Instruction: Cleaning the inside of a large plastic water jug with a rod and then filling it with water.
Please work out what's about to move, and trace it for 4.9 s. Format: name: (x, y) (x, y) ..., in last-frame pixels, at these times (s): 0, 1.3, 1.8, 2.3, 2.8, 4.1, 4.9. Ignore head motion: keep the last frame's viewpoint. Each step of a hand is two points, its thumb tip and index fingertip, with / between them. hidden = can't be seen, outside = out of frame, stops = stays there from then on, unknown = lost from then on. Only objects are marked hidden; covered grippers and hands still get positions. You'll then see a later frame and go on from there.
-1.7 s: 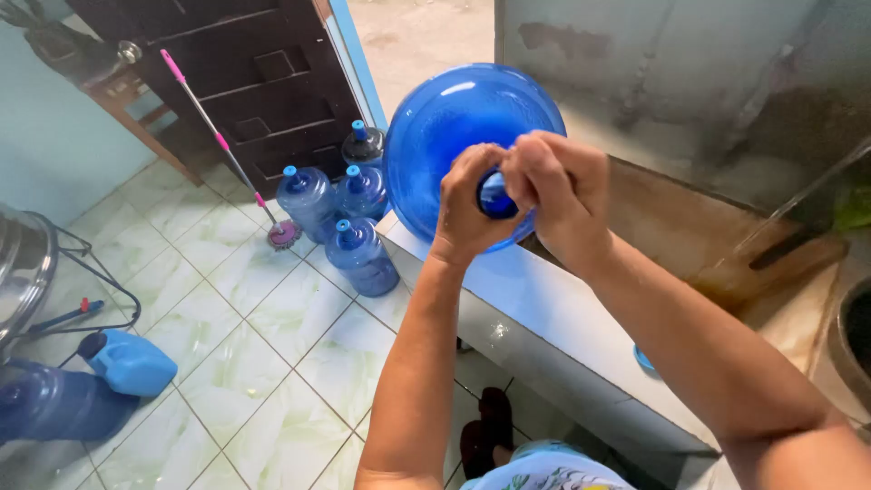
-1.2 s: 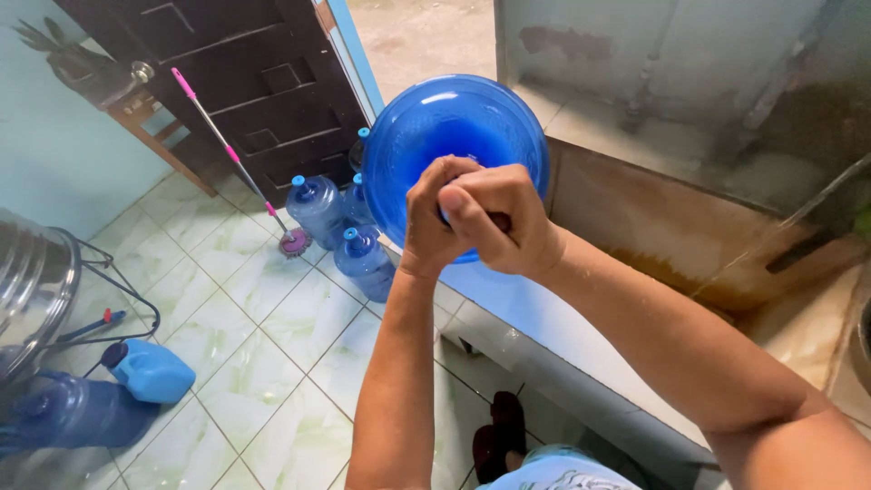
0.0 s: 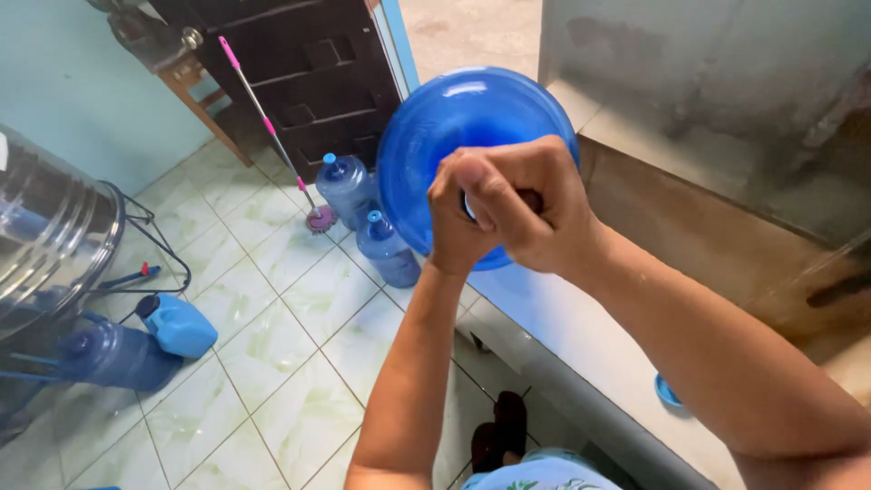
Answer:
metal cleaning rod with red handle and sponge tip: (525, 201) (543, 199) (466, 190) (478, 190) (516, 223) (561, 235) (510, 175)
left hand: (521, 190)/(497, 172) (518, 208)/(494, 156) (478, 195)/(463, 183) (486, 194)/(470, 172) (505, 212)/(501, 172) (526, 209)/(520, 176) (506, 205)/(505, 172)
right hand: (484, 140)/(500, 207) (482, 156)/(483, 204) (415, 167)/(449, 212) (429, 164)/(457, 209) (471, 201)/(498, 233) (511, 213)/(538, 239) (457, 150)/(487, 192)

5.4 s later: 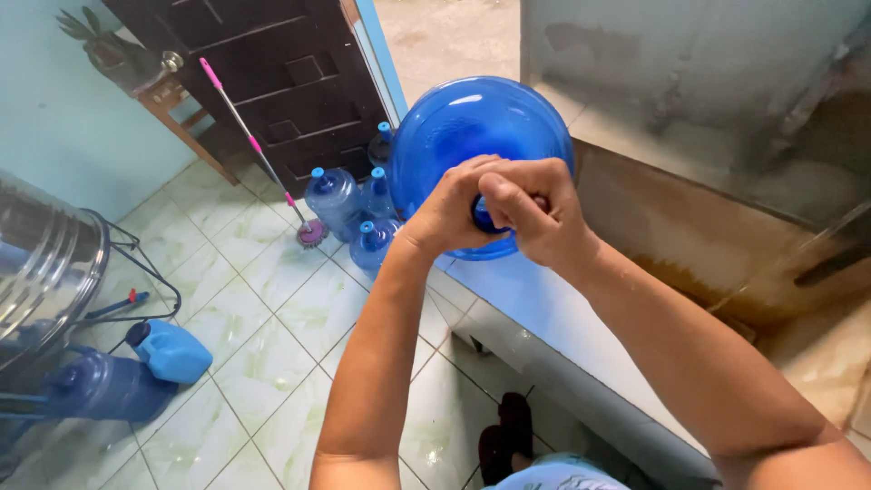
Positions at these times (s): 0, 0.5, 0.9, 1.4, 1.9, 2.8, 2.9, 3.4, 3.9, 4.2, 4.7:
large blue translucent water jug: (479, 154) (488, 157) (465, 148) (456, 151) (468, 146) (520, 185) (522, 184) (532, 184) (551, 197) (540, 197) (541, 161)
metal cleaning rod with red handle and sponge tip: (536, 204) (514, 192) (502, 177) (475, 185) (506, 212) (571, 222) (583, 220) (588, 249) (572, 269) (580, 258) (579, 256)
left hand: (507, 228)/(517, 183) (534, 208)/(526, 168) (485, 218)/(479, 195) (471, 222)/(462, 190) (498, 203)/(485, 169) (626, 294)/(651, 273) (631, 290)/(653, 270) (596, 326)/(622, 313) (584, 352)/(593, 349) (574, 324)/(594, 321) (495, 335)/(498, 339)
right hand: (498, 194)/(513, 234) (574, 163)/(561, 204) (461, 160)/(481, 200) (432, 175)/(462, 204) (475, 193)/(494, 215) (653, 316)/(650, 330) (654, 316)/(656, 320) (624, 374)/(631, 361) (596, 389)/(595, 381) (573, 368)/(591, 347) (491, 381)/(526, 374)

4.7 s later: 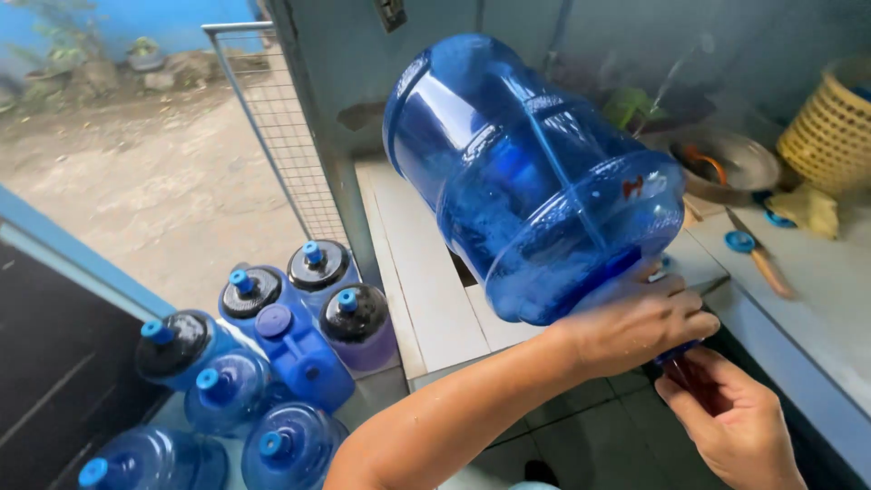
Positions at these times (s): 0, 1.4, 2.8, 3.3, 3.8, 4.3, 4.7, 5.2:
large blue translucent water jug: (531, 184) (533, 282) (524, 294) (511, 282) (516, 263) (504, 271) (508, 271) (512, 267)
metal cleaning rod with red handle and sponge tip: (593, 238) (542, 353) (505, 365) (501, 355) (500, 424) (500, 442) (513, 449) (519, 421)
left hand: (678, 337)/(700, 331) (530, 455)/(564, 455) (475, 378)/(494, 396) (521, 394)/(520, 399) (514, 366)/(518, 380) (519, 402)/(521, 404) (515, 394)/(521, 404) (523, 393)/(528, 396)
right hand: (667, 386)/(670, 351) (533, 481)/(541, 477) outside outside outside outside outside outside

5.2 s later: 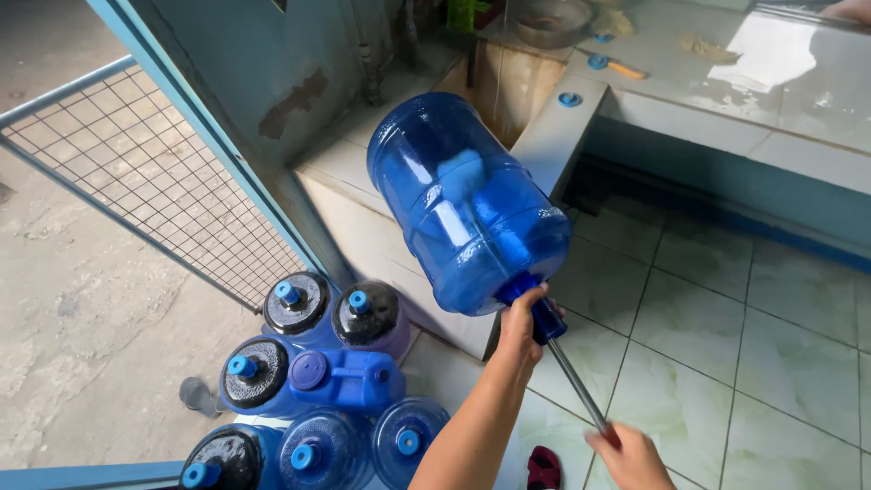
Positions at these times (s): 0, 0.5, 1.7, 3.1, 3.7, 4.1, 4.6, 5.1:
large blue translucent water jug: (467, 204) (484, 210) (471, 210) (494, 221) (491, 218) (488, 215) (471, 204) (466, 202)
metal cleaning rod with red handle and sponge tip: (536, 316) (522, 282) (531, 351) (532, 375) (528, 342) (534, 360) (531, 348) (533, 349)
left hand: (545, 289)/(542, 291) (555, 291)/(557, 298) (521, 290)/(534, 308) (533, 319)/(539, 328) (529, 319)/(538, 323) (536, 310)/(544, 318) (515, 303)/(528, 308) (530, 292)/(530, 297)
right hand: (590, 436)/(600, 436) (562, 398)/(576, 411) (561, 483)/outside outside (532, 469)/outside outside outside outside

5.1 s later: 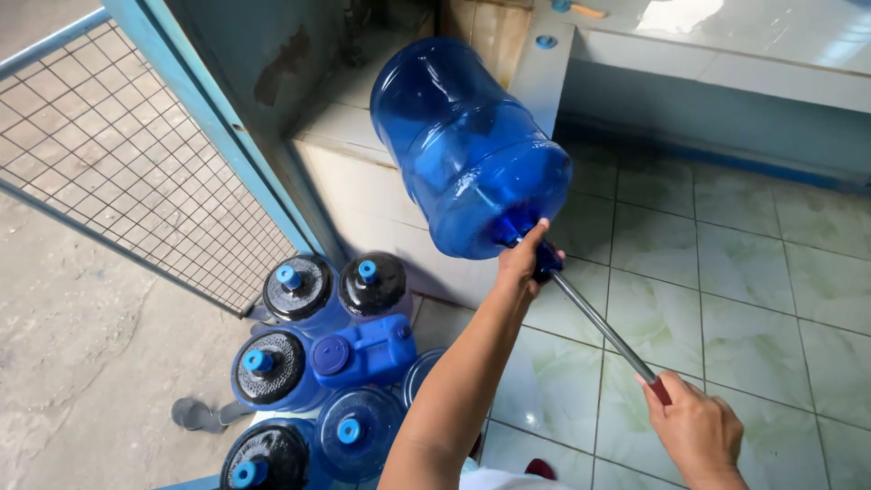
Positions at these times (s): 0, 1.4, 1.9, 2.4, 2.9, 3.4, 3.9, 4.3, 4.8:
large blue translucent water jug: (468, 150) (482, 150) (481, 143) (479, 145) (488, 142) (493, 143) (487, 146) (478, 162) (505, 157)
metal cleaning rod with red handle and sponge tip: (555, 275) (574, 285) (564, 285) (573, 285) (576, 307) (595, 295) (582, 311) (568, 286) (556, 291)
left hand: (546, 221)/(541, 230) (563, 224)/(556, 227) (567, 229)/(562, 232) (560, 220)/(553, 227) (566, 216)/(562, 222) (583, 218)/(573, 224) (567, 220)/(564, 225) (571, 241)/(563, 246) (557, 246)/(563, 251)
right hand: (640, 382)/(665, 392) (632, 391)/(649, 411) (597, 384)/(610, 409) (641, 381)/(659, 393) (607, 408)/(626, 437) (649, 395)/(668, 422) (614, 416)/(627, 448) (616, 364)/(640, 391) (586, 380)/(604, 410)

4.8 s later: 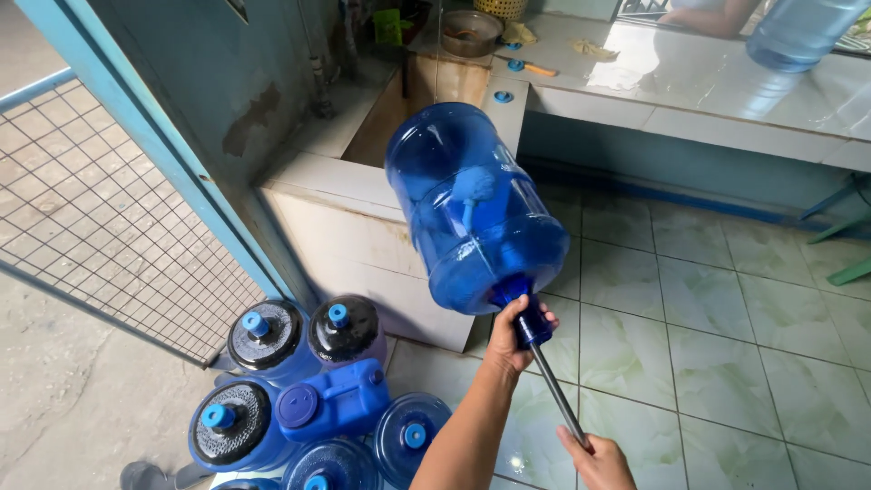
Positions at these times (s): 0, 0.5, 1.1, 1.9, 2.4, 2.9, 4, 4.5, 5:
large blue translucent water jug: (476, 210) (455, 213) (442, 209) (444, 215) (446, 209) (443, 206) (436, 207) (429, 203) (428, 206)
metal cleaning rod with red handle and sponge tip: (528, 338) (567, 359) (543, 340) (593, 361) (561, 368) (613, 350) (596, 364) (578, 347) (556, 382)
left hand: (527, 295)/(533, 300) (535, 288)/(528, 294) (527, 282)/(527, 284) (531, 276)/(524, 281) (522, 272)/(523, 278) (536, 252)/(532, 259) (512, 235)/(521, 249) (507, 242)/(515, 255) (497, 235)/(508, 249)
right hand: (560, 430)/(578, 462) (649, 434)/(665, 446) (601, 429)/(624, 459) (658, 406)/(679, 430) (592, 430)/(617, 459) (680, 406)/(715, 431) (635, 419)/(663, 449) (627, 421)/(655, 447) (606, 439)/(626, 468)

